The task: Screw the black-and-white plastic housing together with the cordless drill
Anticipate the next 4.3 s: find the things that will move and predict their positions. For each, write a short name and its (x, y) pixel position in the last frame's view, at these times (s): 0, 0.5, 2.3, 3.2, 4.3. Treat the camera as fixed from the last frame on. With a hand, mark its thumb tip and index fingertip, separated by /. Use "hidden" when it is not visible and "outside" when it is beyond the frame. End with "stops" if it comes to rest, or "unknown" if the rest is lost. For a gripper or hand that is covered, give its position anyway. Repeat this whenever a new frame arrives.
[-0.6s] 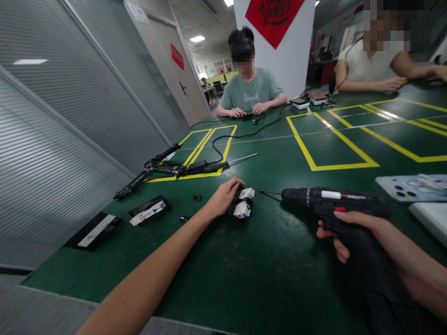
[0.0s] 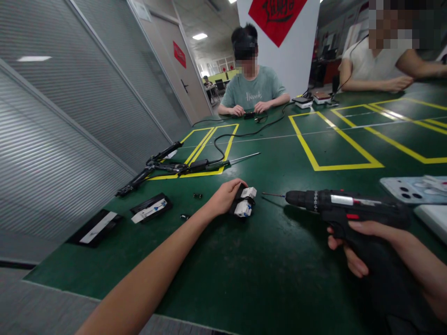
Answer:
black cordless drill: (360, 227) (360, 234) (372, 233) hidden (370, 237)
right hand: (348, 220)/(332, 236) (349, 229)/(337, 243) (362, 230)/(347, 242) unknown

